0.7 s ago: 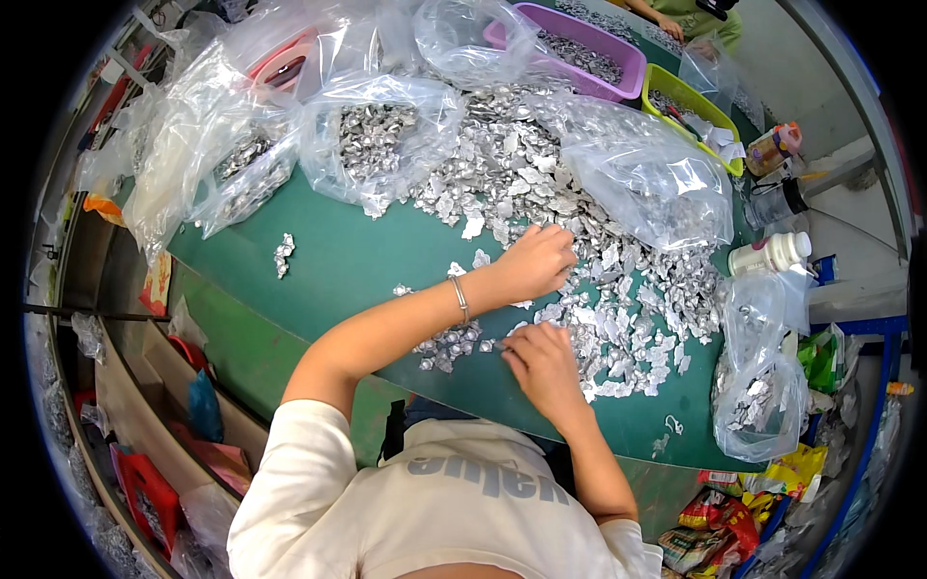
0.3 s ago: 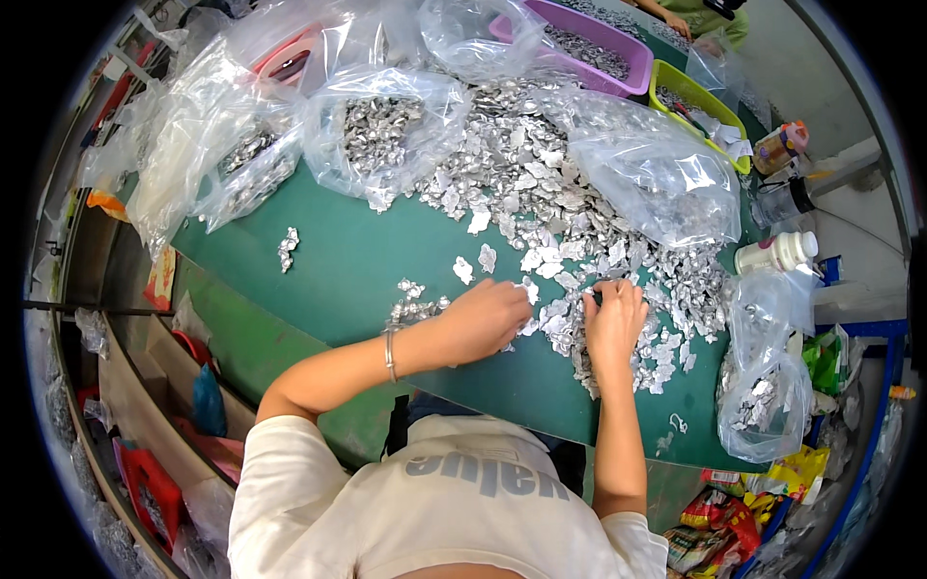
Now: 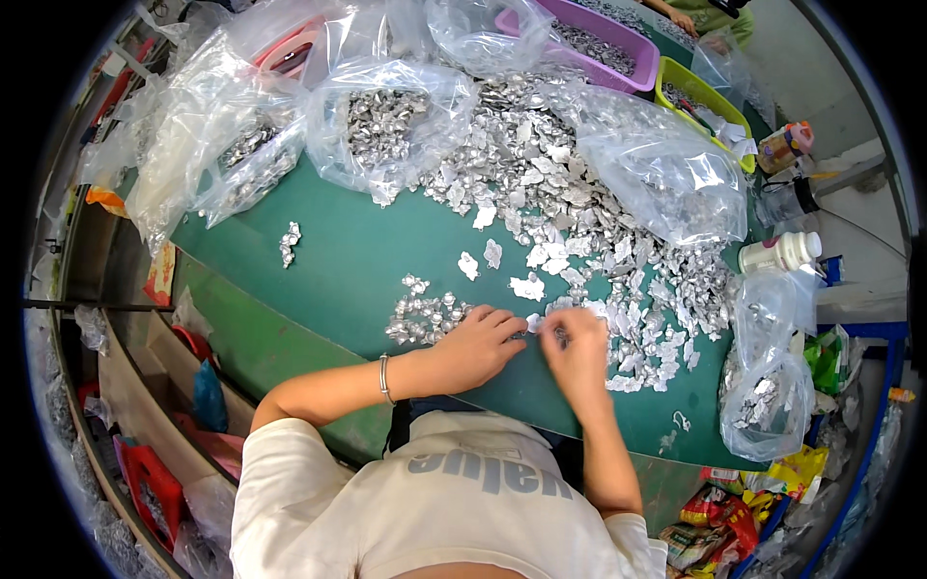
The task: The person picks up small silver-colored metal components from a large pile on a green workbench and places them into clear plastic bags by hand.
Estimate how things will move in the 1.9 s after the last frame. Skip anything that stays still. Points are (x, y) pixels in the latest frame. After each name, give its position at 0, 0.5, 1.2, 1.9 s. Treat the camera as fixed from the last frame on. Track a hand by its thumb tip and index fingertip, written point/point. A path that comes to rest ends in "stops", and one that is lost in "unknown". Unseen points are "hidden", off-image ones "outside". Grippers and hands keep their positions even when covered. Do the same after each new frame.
small silver metal pieces: (561, 337) (587, 336) (595, 336) (587, 315)
right hand: (549, 327)/(551, 326) (579, 334)/(590, 321) (585, 328)/(593, 327) (582, 323)/(586, 306)

